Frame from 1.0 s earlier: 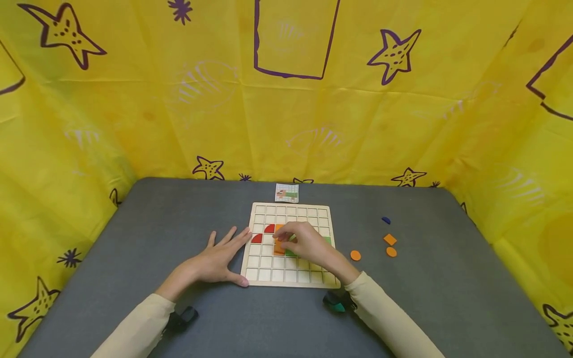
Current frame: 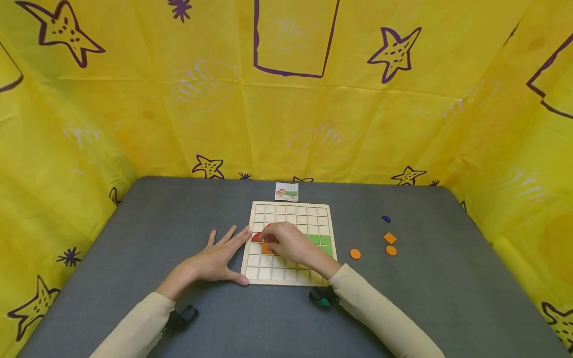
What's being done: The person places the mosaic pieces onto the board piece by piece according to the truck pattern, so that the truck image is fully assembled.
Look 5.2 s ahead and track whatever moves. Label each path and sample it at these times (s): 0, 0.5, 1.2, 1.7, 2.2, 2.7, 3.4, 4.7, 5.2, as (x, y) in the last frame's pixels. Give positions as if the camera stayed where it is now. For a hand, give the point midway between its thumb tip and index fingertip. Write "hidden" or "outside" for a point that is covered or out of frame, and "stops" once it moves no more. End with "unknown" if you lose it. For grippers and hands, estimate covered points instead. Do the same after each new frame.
right hand: (258, 245) (258, 247) (271, 245) (293, 238) (315, 230) (338, 226) (363, 228) (384, 232) (380, 229)

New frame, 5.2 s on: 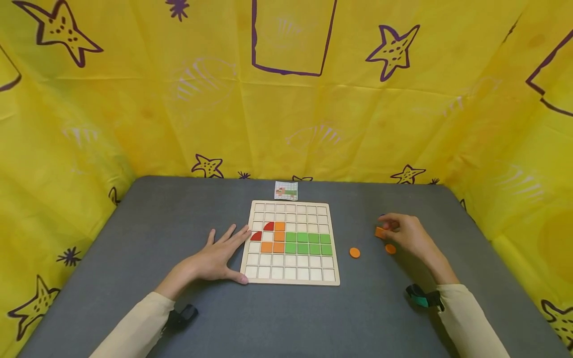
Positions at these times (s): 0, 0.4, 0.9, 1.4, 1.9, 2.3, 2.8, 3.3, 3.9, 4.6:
orange square tile: (381, 233) (370, 230) (359, 227) (350, 225) (336, 224) (326, 226) (311, 228) (298, 233) (287, 234) (267, 242)
right hand: (379, 228) (368, 226) (357, 223) (348, 220) (332, 220) (321, 223) (306, 225) (293, 229) (282, 230) (261, 237)

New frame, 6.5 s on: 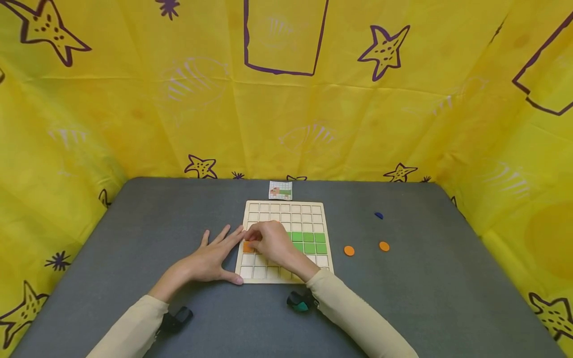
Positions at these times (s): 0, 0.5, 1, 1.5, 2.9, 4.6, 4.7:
right hand: (242, 244) (243, 244) (266, 226) (289, 220) (343, 212) (376, 217) (377, 218)

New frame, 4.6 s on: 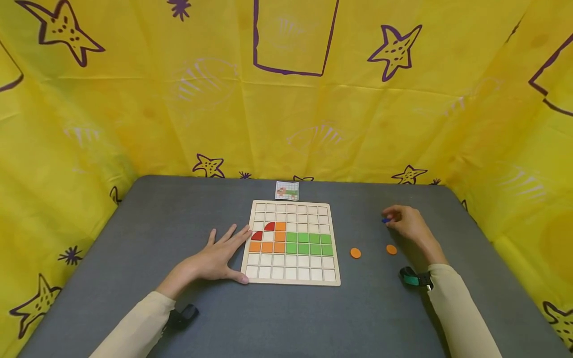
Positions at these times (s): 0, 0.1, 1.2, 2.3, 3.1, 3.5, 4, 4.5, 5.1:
blue semicircle tile: (386, 220) (385, 220) (370, 217) (343, 217) (322, 221) (309, 219) (292, 224) (277, 229) (272, 231)
right hand: (384, 219) (384, 220) (369, 215) (340, 217) (318, 219) (305, 219) (288, 224) (271, 230) (265, 232)

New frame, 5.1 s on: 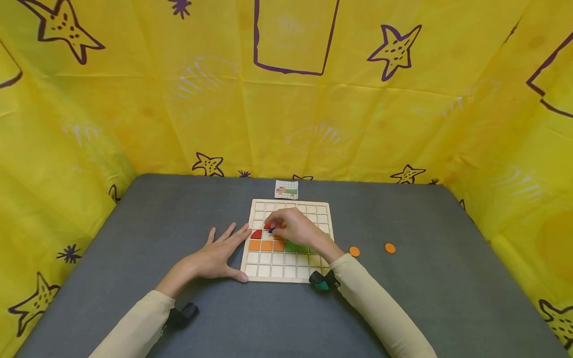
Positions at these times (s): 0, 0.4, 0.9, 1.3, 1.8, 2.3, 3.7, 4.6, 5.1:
right hand: (265, 230) (269, 227) (261, 232) (258, 233) (257, 234) (258, 232) (300, 229) (335, 240) (348, 249)

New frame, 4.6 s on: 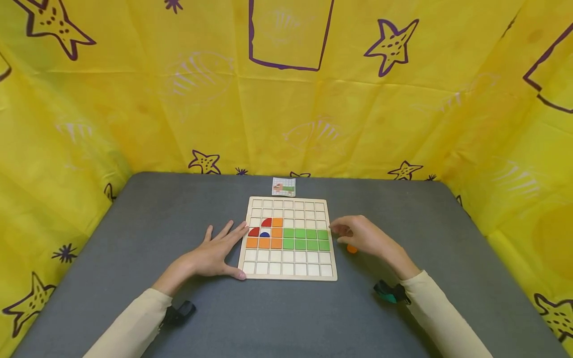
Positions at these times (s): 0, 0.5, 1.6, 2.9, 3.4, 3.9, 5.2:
orange round tile: (352, 249) (352, 249) (346, 246) (313, 244) (296, 245) (277, 244) (262, 255)
right hand: (332, 237) (345, 246) (340, 245) (306, 244) (289, 244) (272, 245) (254, 254)

